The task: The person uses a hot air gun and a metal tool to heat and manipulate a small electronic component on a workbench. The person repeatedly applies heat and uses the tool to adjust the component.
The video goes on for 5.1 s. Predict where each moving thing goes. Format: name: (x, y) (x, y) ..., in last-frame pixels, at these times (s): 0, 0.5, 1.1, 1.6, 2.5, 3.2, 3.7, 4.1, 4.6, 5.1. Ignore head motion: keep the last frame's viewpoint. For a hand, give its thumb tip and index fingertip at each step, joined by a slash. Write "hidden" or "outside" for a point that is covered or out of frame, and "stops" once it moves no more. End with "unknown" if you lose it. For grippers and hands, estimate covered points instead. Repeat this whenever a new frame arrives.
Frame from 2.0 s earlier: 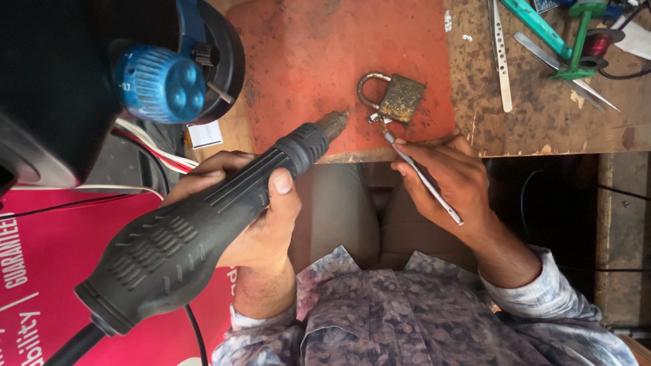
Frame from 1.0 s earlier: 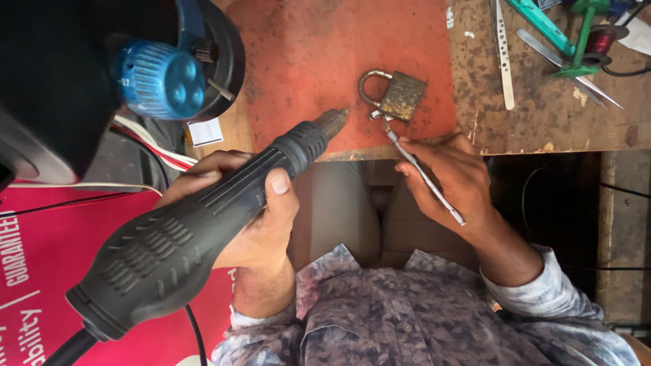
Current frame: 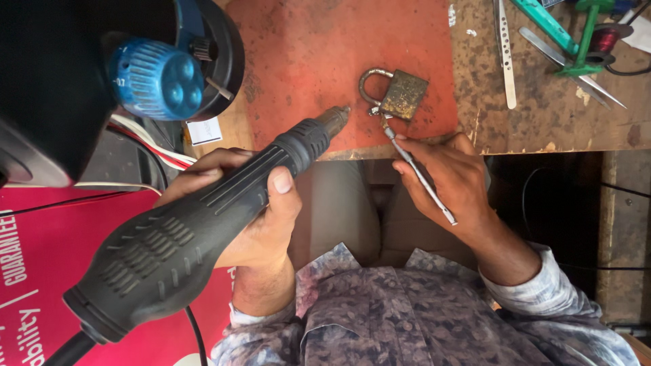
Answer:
gray hot air gun: (206, 219) (208, 219) (208, 220) (206, 221) (227, 234) (239, 245) (240, 250) (242, 250) (248, 249) (253, 249)
rusty padlock: (399, 94) (399, 94) (399, 94) (399, 94) (447, 45) (459, 65) stops
metal craft knife: (419, 174) (417, 174) (414, 171) (433, 181) (464, 102) (447, 113) (436, 130) (434, 134) (445, 129) (443, 141)
small circuit board: (379, 112) (379, 112) (379, 112) (379, 112) (379, 112) (410, 104) (403, 124) (403, 121) (407, 116) (417, 113)
left hand: (283, 171)/(204, 176) (285, 171)/(203, 179) (286, 171)/(206, 178) (285, 174)/(203, 181) (276, 207)/(198, 207) (277, 242)/(198, 238) (266, 254)/(190, 249) (271, 253)/(192, 248) (278, 253)/(198, 250) (296, 247)/(216, 240)
right hand: (396, 165)/(400, 140) (394, 165)/(398, 142) (392, 164)/(394, 140) (408, 162)/(411, 140) (435, 96)/(442, 71) (419, 113)/(424, 106) (414, 134)/(418, 123) (414, 138)/(416, 125) (419, 120)/(426, 112) (419, 121)/(427, 113)

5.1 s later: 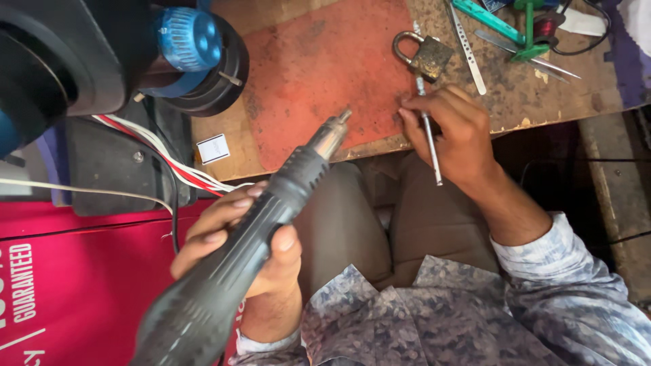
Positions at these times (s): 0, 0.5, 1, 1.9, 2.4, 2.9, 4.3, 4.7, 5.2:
gray hot air gun: (244, 239) (302, 201) (308, 190) (307, 192) (307, 193) (304, 196) (301, 196) (295, 197) (294, 197)
metal craft knife: (428, 127) (465, 114) (434, 140) (439, 122) (442, 120) (441, 122) (460, 124) (479, 123) (459, 121)
small circuit board: (399, 102) (408, 98) (402, 102) (394, 113) (395, 111) (395, 111) (409, 106) (417, 102) (409, 111)
left hand: (287, 232)/(207, 235) (342, 192)/(278, 200) (350, 186)/(283, 189) (347, 186)/(279, 195) (349, 188)/(279, 197) (346, 189)/(277, 198) (341, 194)/(268, 204) (335, 195)/(263, 206) (334, 193)/(261, 204)
right hand: (402, 111)/(409, 101) (445, 102)/(444, 93) (416, 124)/(408, 112) (413, 117)/(415, 104) (416, 116)/(418, 103) (415, 112)/(418, 103) (428, 113)/(432, 104) (440, 107)/(441, 93) (428, 111)/(429, 98)

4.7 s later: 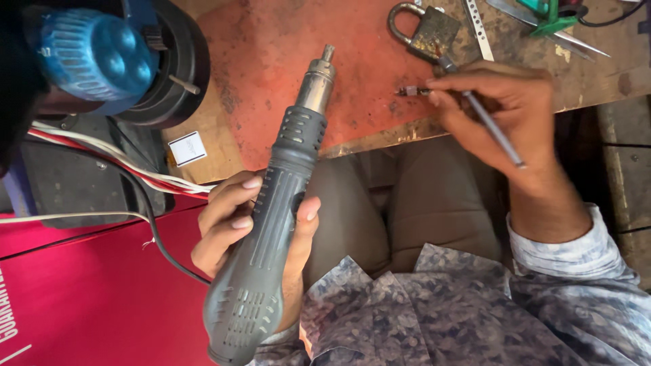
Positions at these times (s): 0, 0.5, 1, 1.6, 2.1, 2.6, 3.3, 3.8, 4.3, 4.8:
gray hot air gun: (277, 207) (275, 208) (276, 207) (272, 209) (266, 207) (268, 207) (267, 206) (266, 206) (265, 206) (260, 206)
metal craft knife: (480, 112) (457, 111) (454, 115) (494, 130) (535, 147) (548, 156) (547, 167) (545, 174) (547, 172) (545, 168)
small circuit board: (411, 91) (402, 101) (403, 92) (422, 107) (442, 130) (445, 140) (447, 153) (445, 156) (445, 156) (443, 147)
left hand: (321, 202)/(240, 220) (320, 201)/(238, 219) (320, 200)/(239, 218) (316, 201)/(234, 222) (308, 196)/(226, 223) (308, 196)/(225, 223) (307, 198)/(224, 224) stops
right hand: (436, 96)/(437, 80) (423, 100)/(424, 86) (427, 97)/(418, 82) (447, 107)/(452, 88) (458, 136)/(471, 110) (464, 145)/(473, 126) (468, 150)/(481, 137) (473, 151)/(475, 144) (479, 147)/(477, 146) (468, 147)/(474, 137)

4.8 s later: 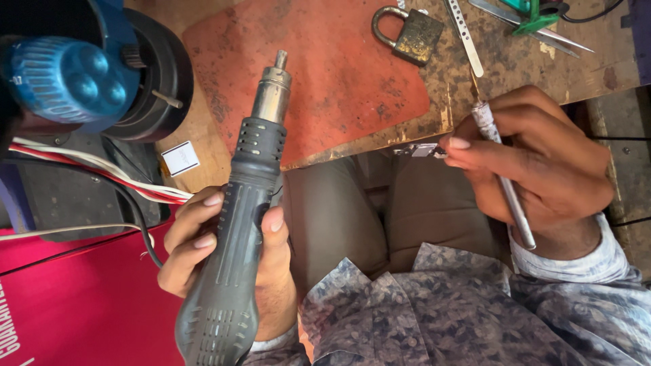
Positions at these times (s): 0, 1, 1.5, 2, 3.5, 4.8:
gray hot air gun: (243, 218) (251, 217) (244, 226) (247, 234) (249, 242) (250, 242)
metal craft knife: (503, 173) (480, 43) (447, 34) outside stops
small circuit board: (420, 150) (355, 98) stops
flux syringe with green plunger: (535, 13) hidden hidden hidden (470, 17) (468, 29)
left hand: (284, 208)/(206, 241) (295, 210)/(209, 241) (291, 210)/(210, 232) (298, 208)/(215, 222) stops
right hand: (448, 147)/(451, 138) (484, 16)/outside (465, 23)/outside unknown

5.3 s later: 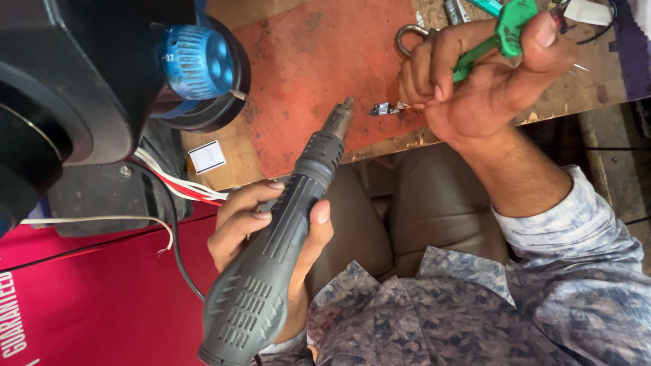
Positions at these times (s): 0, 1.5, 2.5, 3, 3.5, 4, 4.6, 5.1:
gray hot air gun: (284, 234) (272, 232) (272, 227) (271, 228) (276, 228) (276, 228) (289, 212) (314, 124)
rusty padlock: (417, 40) (417, 40) (365, 104) (365, 103) (371, 103) (376, 101) (381, 99) (381, 99)
flux syringe with green plunger: (478, 53) (489, 19) hidden hidden hidden hidden hidden hidden
perforated silver tweezers: (463, 11) (463, 11) (463, 11) (463, 11) (463, 11) (463, 11) (468, 38) (491, 162)
left hand: (331, 202)/(257, 213) (318, 202)/(246, 216) (317, 200)/(241, 222) (315, 203)/(239, 220) (319, 199)/(245, 216) (324, 204)/(247, 214) (366, 185)/(295, 164) (401, 114)/(352, 95)
right hand: (565, 27)/(451, 104) (485, 38)/(457, 4) (374, 137)/(367, 92) (403, 121)/(398, 79) (371, 139)/(367, 92) (378, 144)/(375, 89) (487, 70)/(491, 61) (463, 133)/(482, 133)

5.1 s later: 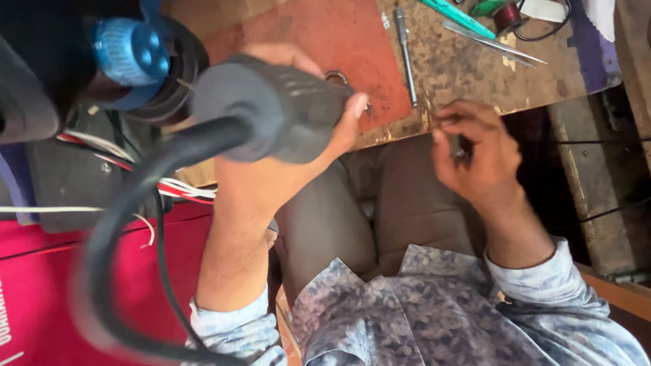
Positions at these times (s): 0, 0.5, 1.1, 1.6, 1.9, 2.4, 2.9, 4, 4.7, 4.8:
gray hot air gun: (280, 110) (327, 83) (363, 80) (382, 76) (388, 77) (388, 75) (384, 72) (384, 68) (391, 60) (396, 57)
perforated silver tweezers: (458, 147) (406, 176) (399, 189) (399, 191) (399, 193) (398, 194) (400, 194) (401, 194) (392, 174) (392, 174)
left hand: (365, 99)/(315, 80) (389, 112)/(347, 66) (389, 109)/(357, 50) (394, 117)/(347, 57) (411, 112)/(356, 47) (402, 122)/(348, 48) (396, 114)/(346, 55) (393, 111)/(348, 59) (401, 88)/(353, 76) (403, 86)/(339, 90)
right hand: (435, 122)/(452, 121) (395, 161)/(395, 151) (385, 151)/(383, 144) stops

